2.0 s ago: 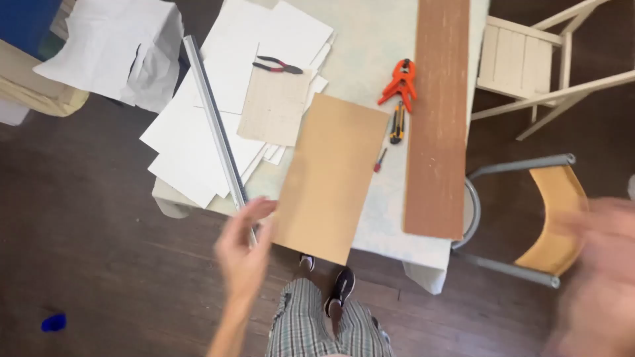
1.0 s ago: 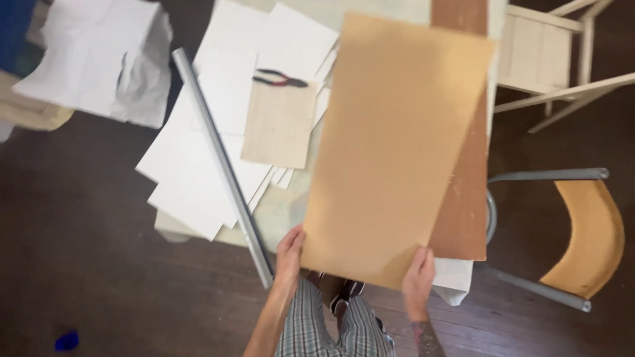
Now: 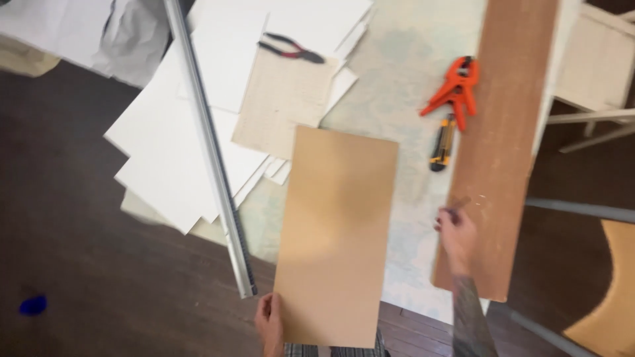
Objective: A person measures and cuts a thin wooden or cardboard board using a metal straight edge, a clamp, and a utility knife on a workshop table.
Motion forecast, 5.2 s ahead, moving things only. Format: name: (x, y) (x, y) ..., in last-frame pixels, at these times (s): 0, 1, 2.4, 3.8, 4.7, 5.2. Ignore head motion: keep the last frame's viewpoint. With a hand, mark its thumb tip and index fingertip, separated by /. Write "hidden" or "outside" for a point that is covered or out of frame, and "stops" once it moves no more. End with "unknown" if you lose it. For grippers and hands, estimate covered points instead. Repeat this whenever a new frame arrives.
thin tan rectangular board: (335, 236) (354, 243) (347, 257) (356, 243) stops
long metal straight edge ruler: (209, 139) (195, 141) (470, 255) (445, 190) (444, 185) (442, 182)
left hand: (274, 296)/(278, 297) (248, 258)/(243, 269) (294, 277)/(284, 280) (362, 185)/(350, 170) stops
right hand: (444, 213)/(441, 210) (378, 247)/(373, 239) (460, 260)/(460, 236) (471, 232)/(471, 212) (469, 227)/(469, 208) (470, 227)/(469, 208)

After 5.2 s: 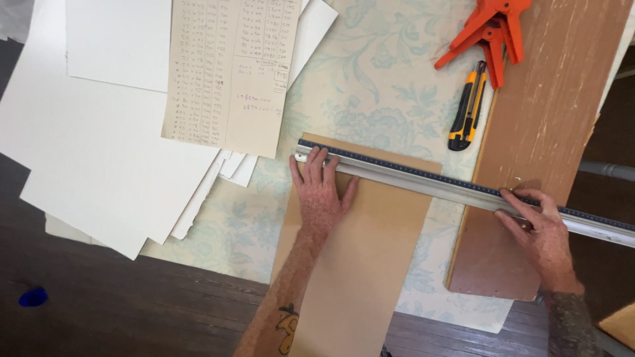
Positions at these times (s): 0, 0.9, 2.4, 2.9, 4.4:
long metal straight edge ruler: (481, 198) (493, 194) (492, 198) (484, 193) (477, 198)
long brown wooden plank: (554, 89) (554, 89) (583, 100) (589, 118) (589, 118)
right hand: (501, 219)/(501, 194) (473, 206)/(481, 182) (584, 233)/(589, 239) (427, 204)/(448, 190) (445, 201)/(447, 182)

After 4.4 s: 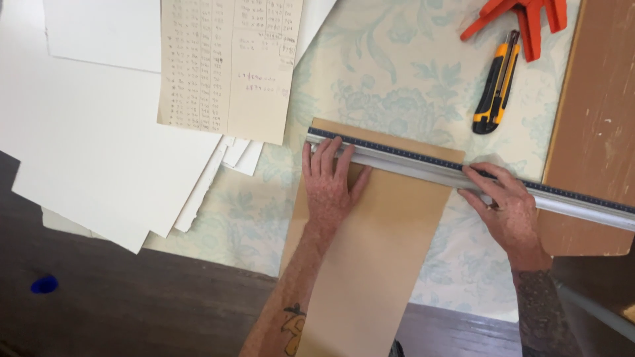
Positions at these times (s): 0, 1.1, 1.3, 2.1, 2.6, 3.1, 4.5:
long metal straight edge ruler: (501, 187) (524, 188) (525, 189) (515, 189) (519, 186) (523, 185) (491, 185)
red and blue marking pen: hidden (491, 200) (489, 202) (492, 203) (493, 178) (495, 153) (488, 161)
right hand: (463, 191)/(465, 170) (465, 188)/(463, 164) (462, 189)/(465, 165) (463, 190)/(466, 169) (512, 182)/(491, 161) (483, 147)/(477, 149) (473, 153)/(468, 157)

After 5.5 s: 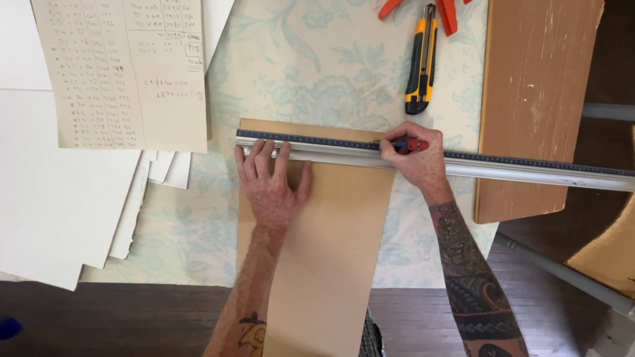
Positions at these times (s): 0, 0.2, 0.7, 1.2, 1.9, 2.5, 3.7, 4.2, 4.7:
thin tan rectangular board: (310, 248) (310, 248) (310, 248) (310, 248) (310, 248) (310, 248) (310, 248) (310, 244) (317, 208)
long metal straight edge ruler: (451, 164) (453, 164) (452, 163) (449, 162) (448, 162) (450, 161) (447, 166) (455, 182) (442, 231)
red and blue marking pen: (402, 144) (403, 144) (401, 143) (403, 144) (400, 143) (400, 141) (441, 161) (439, 183) (422, 232)
left hand: (309, 162)/(288, 144) (309, 161)/(288, 143) (308, 161)/(288, 143) (309, 161)/(289, 144) (308, 160)/(289, 142) (309, 160)/(288, 143) (301, 167)/(286, 145) (245, 314)/(244, 339) (251, 282)/(239, 288)
right hand: (378, 140)/(380, 132) (379, 140)/(381, 133) (379, 141)/(381, 133) (378, 140)/(380, 134) (379, 140)/(380, 135) (378, 138)/(380, 132) (417, 170)/(424, 161) (419, 193)/(426, 186) (406, 238)/(413, 237)

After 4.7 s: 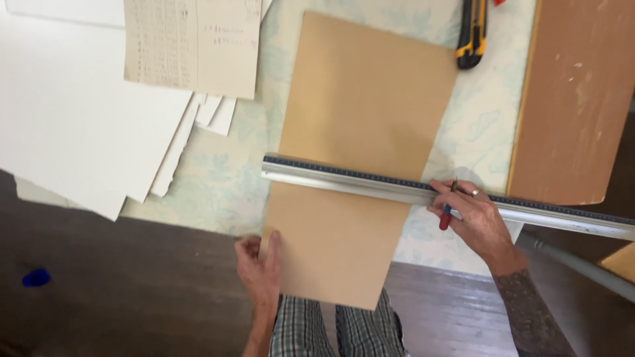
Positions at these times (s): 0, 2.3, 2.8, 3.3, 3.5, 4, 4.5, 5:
long metal straight edge ruler: (471, 203) (436, 209) (472, 208) (460, 213) stops
red and blue marking pen: (449, 204) hidden (455, 208) (464, 223) stops
left hand: (273, 236)/(261, 243) (317, 209)/(281, 173) (326, 207)/(287, 169) (324, 206)/(303, 180) stops

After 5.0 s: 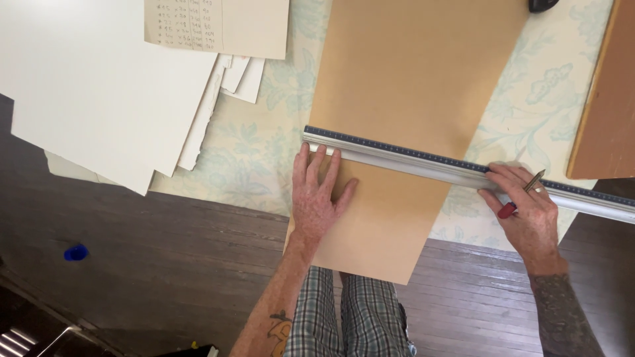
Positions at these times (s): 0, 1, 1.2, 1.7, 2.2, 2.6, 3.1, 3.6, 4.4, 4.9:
red and blue marking pen: (522, 194) (527, 192) (528, 193) (527, 194) (525, 195) (523, 195) (529, 209) (471, 157) stops
right hand: (480, 187)/(486, 176) (482, 183)/(487, 173) (484, 183)/(490, 171) (484, 184)/(489, 174) (486, 185)/(491, 178) (482, 186)/(488, 178) (523, 187)/(494, 164) (447, 152)/(449, 146) stops

